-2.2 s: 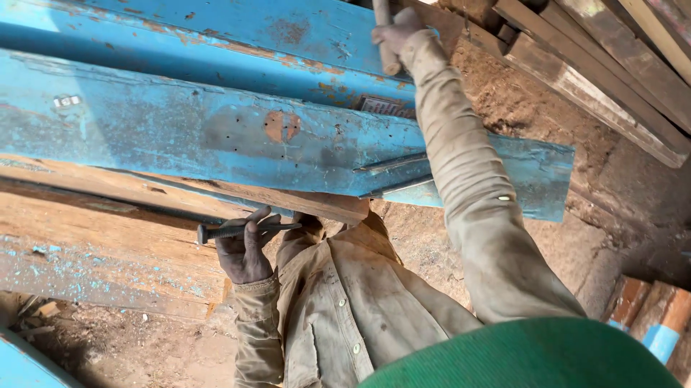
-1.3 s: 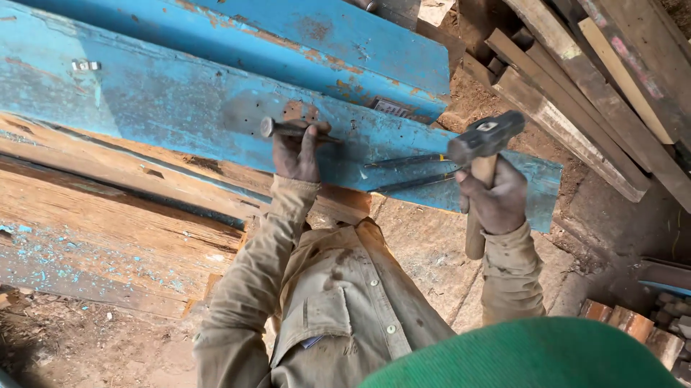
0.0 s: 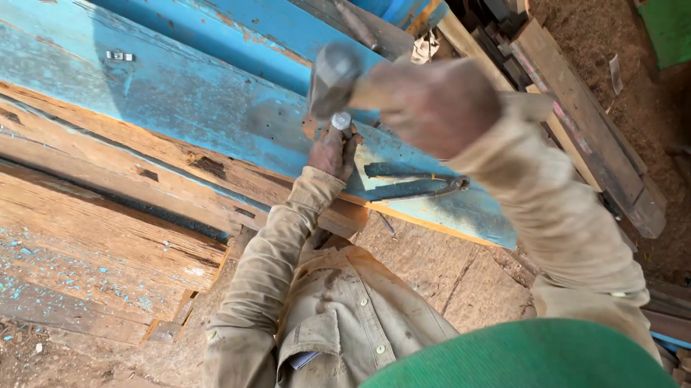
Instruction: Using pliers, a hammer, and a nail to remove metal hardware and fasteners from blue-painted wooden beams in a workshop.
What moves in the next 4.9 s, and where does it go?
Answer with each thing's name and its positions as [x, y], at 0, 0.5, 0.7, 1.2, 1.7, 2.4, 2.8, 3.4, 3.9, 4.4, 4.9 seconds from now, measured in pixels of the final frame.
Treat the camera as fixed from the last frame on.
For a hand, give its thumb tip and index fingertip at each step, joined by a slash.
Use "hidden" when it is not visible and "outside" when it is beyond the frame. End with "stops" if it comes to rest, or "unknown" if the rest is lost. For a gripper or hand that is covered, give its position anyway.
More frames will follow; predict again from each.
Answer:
hammer with wooden handle: [373, 86] [356, 74] [417, 17] [407, 89] [449, 170] [449, 215] [440, 225] [440, 222] [592, 186] [646, 169] [446, 169]
large steel nail: [342, 128] [334, 124] [333, 123] [334, 121] [322, 121] [303, 121] [345, 126] [359, 132] [384, 142] [377, 139] [372, 137]
left hand: [355, 137]/[348, 132] [351, 135]/[345, 129] [352, 134]/[346, 129] [355, 123]/[340, 115] [321, 106]/[312, 107] [308, 118]/[297, 97] [362, 132]/[358, 124] [376, 139]/[372, 135] [391, 151]/[387, 139] [384, 149]/[380, 138] [393, 150]/[379, 135]
right hand: [380, 98]/[391, 89] [386, 77]/[383, 66] [378, 85]/[378, 80] [424, 107]/[427, 99] [441, 185]/[452, 171] [436, 231]/[449, 229] [425, 238]/[435, 237] [428, 233]/[435, 236] [548, 189]/[560, 171] [539, 214]/[569, 181] [432, 189]/[442, 176]

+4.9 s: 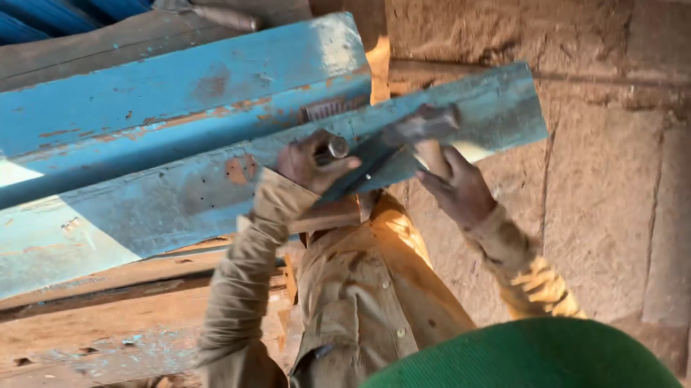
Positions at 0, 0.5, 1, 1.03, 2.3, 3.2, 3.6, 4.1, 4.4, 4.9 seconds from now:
hammer with wooden handle: [428, 145] [476, 197] [468, 202] [468, 202] [467, 195] [470, 196] [466, 208] [384, 271] [380, 274] [387, 279]
large steel nail: [329, 152] [373, 158] [372, 157] [372, 156] [313, 179] [308, 182] [334, 212] stops
left hand: [354, 158]/[338, 145] [393, 141]/[382, 160] [418, 132]/[405, 151] [419, 131]/[406, 150] [326, 177]/[324, 168] [326, 173]/[323, 164] [346, 205]/[342, 197] [346, 209]/[342, 194] [344, 208]/[340, 190] [344, 204]/[339, 188]
right hand: [418, 175]/[427, 154] [459, 203]/[462, 199] [453, 209]/[453, 207] [453, 208]/[453, 206] [452, 205]/[450, 202] [455, 204]/[454, 200] [453, 223]/[462, 216] [389, 257]/[396, 246] [382, 266]/[390, 251] [384, 259]/[394, 255]

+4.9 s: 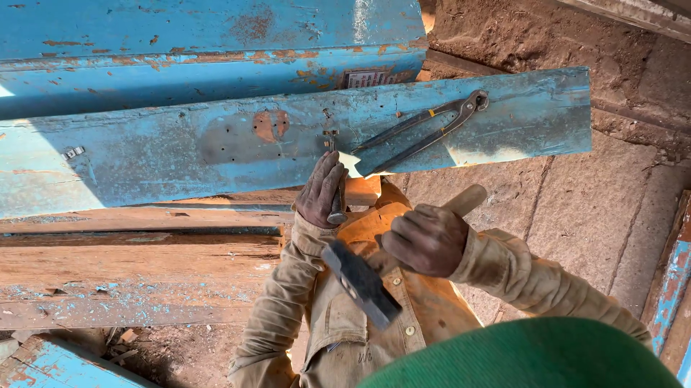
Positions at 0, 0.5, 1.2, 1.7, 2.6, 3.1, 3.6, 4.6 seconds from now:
hammer with wooden handle: [389, 262] [385, 231] [407, 221] [420, 214] [424, 209] [417, 152] [307, 121] [405, 142]
large steel nail: [336, 185] [334, 182] [340, 179] [316, 178] [286, 153] [295, 144] [314, 136] [272, 136]
left hand: [344, 181]/[340, 163] [342, 172]/[338, 159] [341, 183]/[351, 167] [330, 162]/[330, 155] [315, 149]/[312, 147] [319, 141]/[310, 142] [333, 134]/[320, 131] [289, 127]/[284, 128]
right hand: [387, 241]/[398, 236] [385, 227]/[402, 224] [410, 215]/[420, 213] [418, 212]/[427, 207] [418, 216]/[427, 204] [412, 177]/[417, 146] [334, 136]/[305, 96] [409, 168]/[403, 124]

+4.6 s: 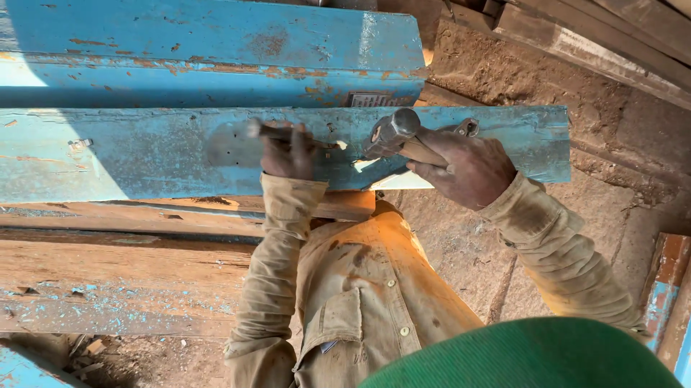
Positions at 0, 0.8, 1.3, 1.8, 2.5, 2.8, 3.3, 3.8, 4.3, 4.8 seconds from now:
hammer with wooden handle: [410, 144] [437, 151] [435, 154] [468, 112] [474, 106] [504, 98] [448, 136] [469, 182] [471, 183] [461, 181]
large steel nail: [283, 135] [285, 127] [309, 118] [344, 108] [357, 112] [354, 120] [364, 125] [369, 150] [373, 129] [381, 104]
left hand: [301, 127]/[295, 128] [310, 130]/[300, 125] [334, 123]/[322, 123] [356, 122]/[339, 113] [357, 133]/[348, 115] [355, 142]/[339, 126] [380, 144]/[362, 127] [429, 155]/[405, 149] [389, 134]/[378, 129] [391, 110]/[378, 96]
right hand: [413, 170]/[409, 128] [431, 178]/[437, 139] [431, 179]/[437, 149] [448, 145]/[456, 119] [452, 129]/[468, 98] [472, 129]/[489, 96] [438, 165]/[449, 135] [456, 196]/[461, 177] [459, 194]/[461, 179] [450, 195]/[462, 170]

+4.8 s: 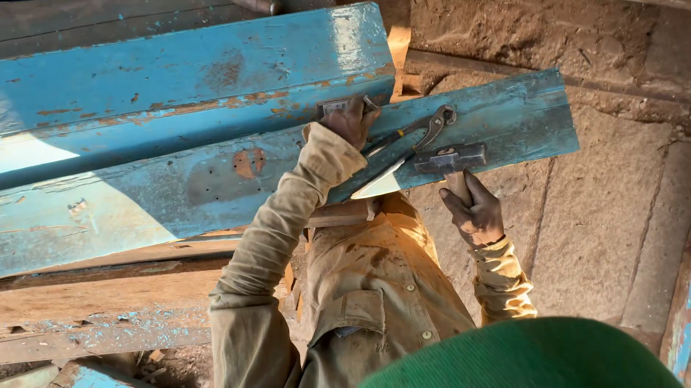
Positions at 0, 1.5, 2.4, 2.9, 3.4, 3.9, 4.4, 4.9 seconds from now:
hammer with wooden handle: [455, 177] [480, 180] [489, 133] [370, 91] [390, 103] [454, 131] [436, 124] [393, 47]
large steel nail: [362, 110] [289, 147] [331, 128] [325, 132] [322, 121] [343, 123] [287, 166] [287, 186]
left hand: [372, 115]/[358, 102] [302, 147]/[291, 140] [339, 144]/[326, 121] [335, 137]/[323, 123] [332, 132]/[319, 123] [348, 133]/[334, 114] [291, 162]/[289, 161] [304, 184]/[298, 175]
right hand: [445, 193]/[455, 165] [460, 192]/[467, 167] [463, 164]/[469, 137] [365, 118]/[345, 76] [388, 134]/[379, 100] [437, 161]/[443, 126] [425, 151]/[426, 120] [403, 55]/[402, 44]

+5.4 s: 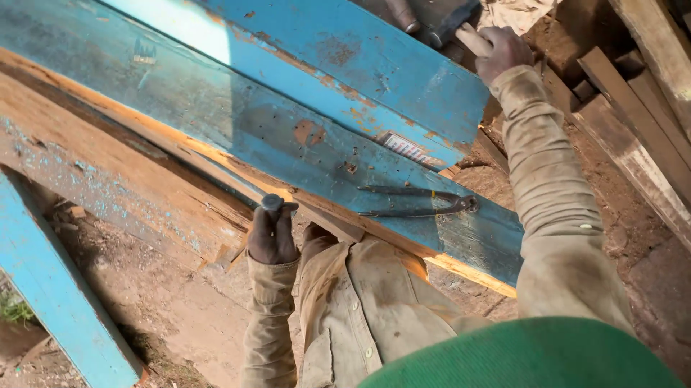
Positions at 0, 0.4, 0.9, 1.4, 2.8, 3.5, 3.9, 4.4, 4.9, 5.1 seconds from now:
hammer with wooden handle: [468, 36] [465, 45] [459, 60] stops
large steel nail: [279, 206] [344, 174] [333, 169] [303, 173] hidden hidden hidden [248, 189] [258, 184] [253, 180]
long metal pliers: [423, 202] [423, 202] [412, 202] [406, 161] [275, 178] [261, 177] [258, 124] [285, 145] [286, 128] [296, 113]
left hand: [283, 210]/[282, 199] [343, 182]/[340, 168] [330, 178]/[330, 166] [318, 175]/[310, 177] [315, 177]/[307, 150] [323, 181]/[307, 144] [315, 136]/[300, 127] [259, 172]/[211, 169] [266, 175]/[225, 164] [264, 175]/[227, 161]
right hand: [485, 57]/[482, 37] [467, 70]/[471, 63] [382, 226]/[383, 185] [408, 167]/[402, 128] [294, 193]/[269, 137] [272, 179]/[257, 155] [237, 89]/[227, 87] [296, 107]/[274, 94] [231, 58]/[240, 65] [279, 61]/[272, 55]

